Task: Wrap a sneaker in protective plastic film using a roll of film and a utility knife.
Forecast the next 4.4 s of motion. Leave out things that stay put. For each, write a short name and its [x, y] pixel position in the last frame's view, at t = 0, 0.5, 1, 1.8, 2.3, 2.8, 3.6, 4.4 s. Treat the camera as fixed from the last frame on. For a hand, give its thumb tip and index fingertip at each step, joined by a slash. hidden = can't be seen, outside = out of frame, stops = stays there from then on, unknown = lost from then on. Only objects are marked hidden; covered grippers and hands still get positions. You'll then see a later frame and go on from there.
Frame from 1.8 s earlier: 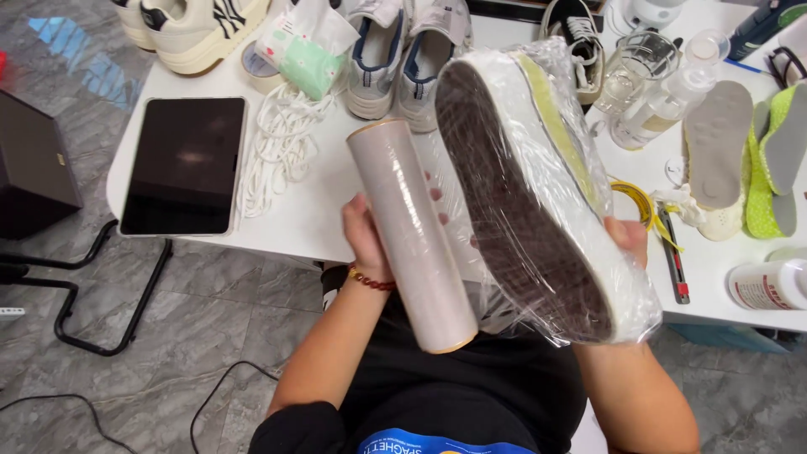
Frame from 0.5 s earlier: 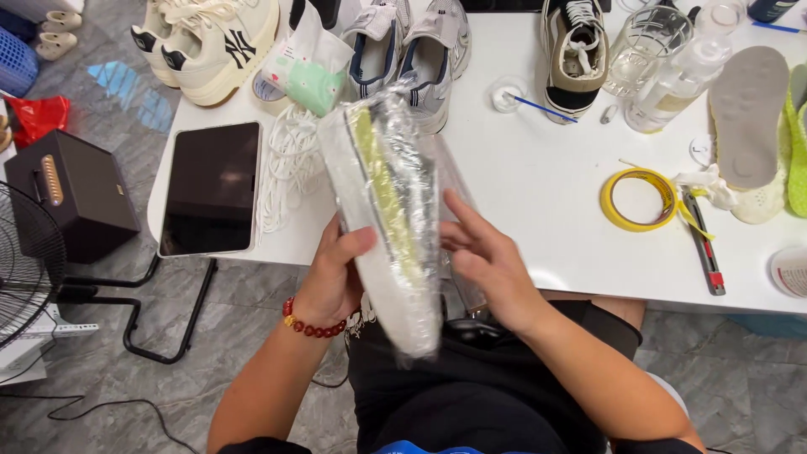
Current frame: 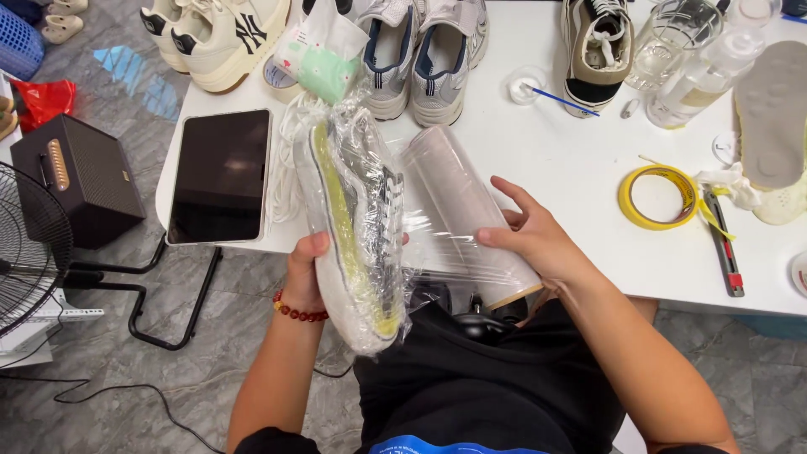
black sneaker with white laces and yellow-taped edge: [356, 227] [377, 251] [397, 255] [435, 211] [423, 209] [458, 174] [474, 165] [483, 204]
roll of clear plastic film: [469, 217] [514, 234] [562, 291] [609, 256] [634, 241] [624, 266] [478, 317] [625, 316]
left hand: [323, 237]/[381, 203] [335, 278]/[412, 214] [357, 302]/[400, 218] [425, 259]/[399, 174] [414, 261]/[381, 178] [454, 215]/[402, 158] [495, 203]/[415, 168] [455, 275]/[426, 169]
right hand: [477, 244]/[496, 181] [536, 285]/[546, 200] [611, 291]/[517, 249] [632, 251]/[582, 198] [639, 236]/[614, 183] [534, 304]/[570, 279] [436, 323]/[539, 310] [559, 366]/[662, 229]

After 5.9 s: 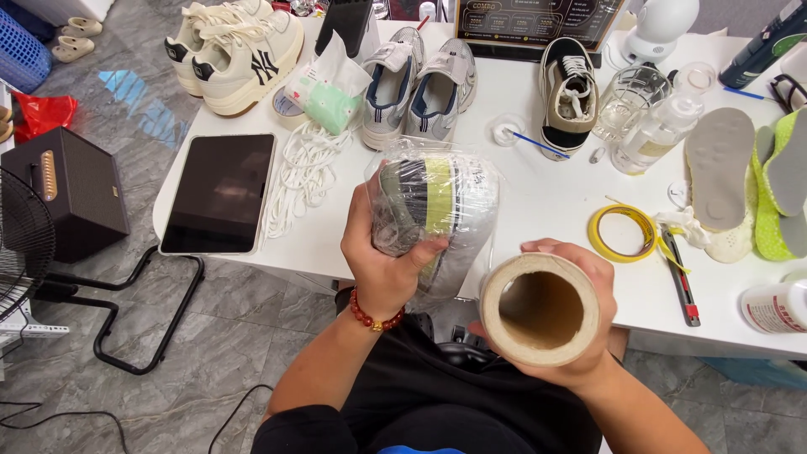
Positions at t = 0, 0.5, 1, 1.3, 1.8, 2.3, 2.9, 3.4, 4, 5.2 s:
black sneaker with white laces and yellow-taped edge: [435, 217] [420, 118] [397, 95] [366, 100] [339, 101] [402, 112] [458, 206] [380, 148] [373, 192] [356, 206]
roll of clear plastic film: [536, 309] [555, 297] [525, 304] [489, 306] [461, 281] [486, 284] [523, 275] [542, 284] [566, 241] [565, 235]
left hand: [448, 243]/[399, 168] [428, 147]/[359, 60] [361, 87]/[364, 39] [257, 96]/[327, 41] [231, 122]/[244, 78] [359, 145]/[336, 97] [450, 298]/[407, 98] [405, 174]/[335, 105] [377, 180]/[333, 165] [532, 267]/[534, 229]
right hand: [475, 319]/[535, 247] [499, 340]/[603, 239] [493, 318]/[564, 307] [492, 343]/[511, 358] [446, 292]/[472, 288] [444, 299]/[489, 240] [517, 317]/[498, 236] [582, 250]/[528, 242] [537, 222]/[593, 184] [691, 293]/[707, 279]

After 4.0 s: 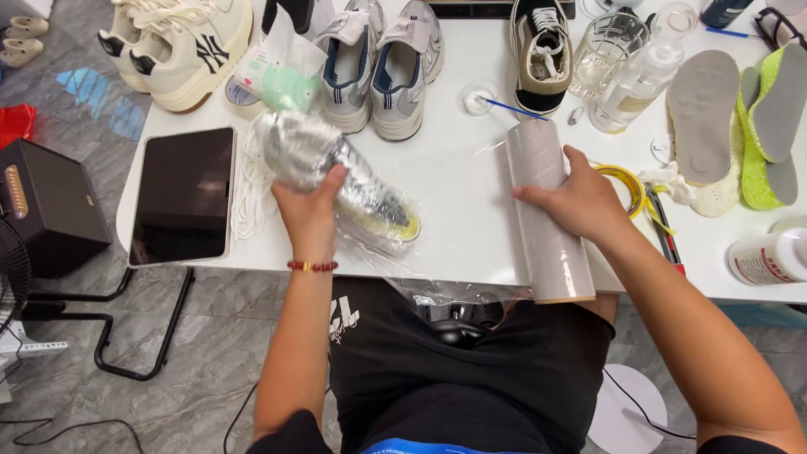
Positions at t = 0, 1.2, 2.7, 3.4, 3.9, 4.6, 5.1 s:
black sneaker with white laces and yellow-taped edge: [343, 183] [324, 200] stops
gray and red utility knife: [664, 231] [682, 226] [491, 167] [562, 206] [575, 226] [616, 234] [641, 239]
small scrap of yellow tape: hidden [671, 194] [494, 141] hidden hidden hidden hidden
left hand: [344, 170]/[297, 158] [516, 244]/[515, 204] [481, 130]/[483, 125] [590, 124]/[581, 104] [635, 129]/[647, 118] [665, 125]/[658, 135] [648, 145]/[662, 130]
right hand: [518, 196]/[573, 149] [680, 253]/[695, 236] [503, 195]/[501, 162] [554, 239]/[552, 200] [562, 261]/[567, 222] [590, 262]/[605, 222] [616, 276]/[631, 238]

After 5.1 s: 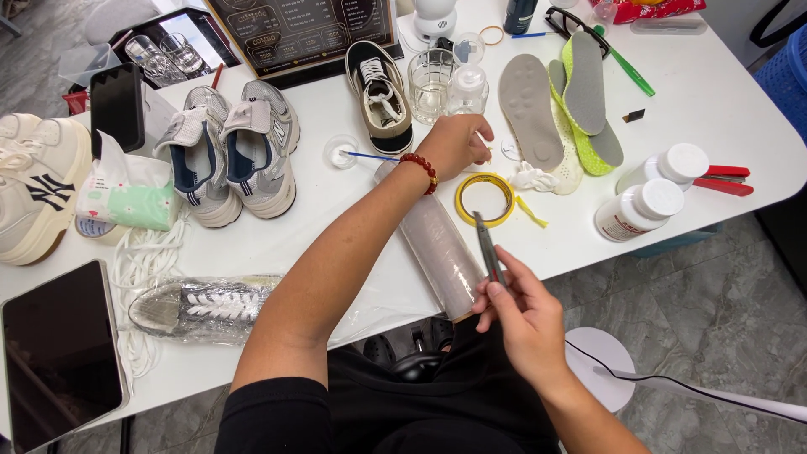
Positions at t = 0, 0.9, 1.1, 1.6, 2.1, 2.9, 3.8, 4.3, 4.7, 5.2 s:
roll of clear plastic film: [435, 242] [435, 242] [435, 242] [435, 242] [435, 242] [435, 242] [455, 234] [475, 217] [484, 206] [503, 176]
gray and red utility knife: [489, 255] [525, 228] [439, 258] [334, 232] [331, 243] [363, 363] [458, 205] [466, 182] [465, 169] [473, 153]
left hand: [486, 158]/[491, 143] [470, 145]/[474, 133] [375, 131]/[374, 129] [326, 269]/[321, 231] [325, 273]/[315, 239] [327, 272]/[319, 237] [330, 270]/[326, 229] [330, 273]/[328, 229] [331, 274]/[333, 229] [329, 276]/[339, 227]
right hand: [493, 287]/[494, 248] [524, 257]/[532, 221] [447, 282]/[450, 247] [344, 253]/[343, 226] [353, 263]/[349, 238] [412, 392]/[401, 357] [430, 244]/[454, 217] [447, 226]/[474, 195] [455, 218]/[479, 185] [480, 200]/[499, 165]

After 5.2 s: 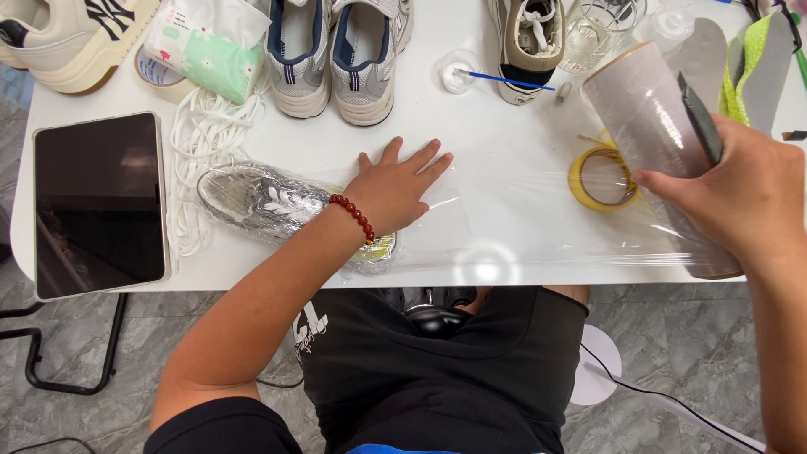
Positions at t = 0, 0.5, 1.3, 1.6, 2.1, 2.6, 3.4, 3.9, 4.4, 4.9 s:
black sneaker with white laces and yellow-taped edge: [288, 208] [288, 208] [288, 208] [288, 208] [288, 208] [288, 208] [288, 208] [306, 212] [305, 211] [308, 222]
roll of clear plastic film: [662, 158] outside [718, 213] [666, 235] stops
gray and red utility knife: [701, 122] hidden hidden [541, 204] [387, 130] stops
left hand: [422, 209]/[448, 157] [424, 214]/[437, 157] [306, 237]/[303, 197] [266, 255]/[260, 199] [324, 287]/[336, 281] [336, 281]/[343, 274] [340, 291]/[335, 290] [345, 276]/[334, 284] [339, 291]/[324, 306] [338, 305]/[325, 307]
right hand: [639, 180]/[686, 145] outside [730, 252]/[750, 284] [545, 215]/[572, 229] [474, 269]/[490, 232] [434, 315]/[424, 270] [431, 319]/[415, 268] [424, 280]/[413, 271] [407, 295]/[399, 282] [403, 294]/[402, 288]

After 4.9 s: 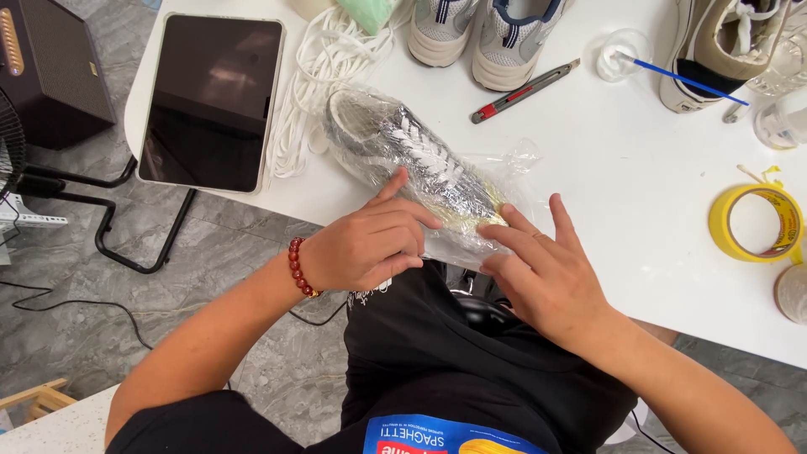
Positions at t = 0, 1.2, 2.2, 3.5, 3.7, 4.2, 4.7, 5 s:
black sneaker with white laces and yellow-taped edge: [416, 170] [416, 186] [410, 186] [405, 175] [399, 174] [404, 176] [402, 177] [398, 173]
left hand: [421, 263]/[410, 261] [421, 244]/[417, 212] [427, 214]/[441, 204] [456, 229]/[467, 202] [490, 261]/[481, 201] [483, 265]/[476, 215] [504, 288]/[480, 221] [477, 240]/[464, 241]
right hand: [490, 270]/[493, 264] [482, 260]/[491, 255] [471, 236]/[483, 206] [538, 213]/[547, 188] [520, 224]/[536, 193] [511, 272]/[512, 246] [518, 249]/[508, 233] [481, 232]/[477, 216]

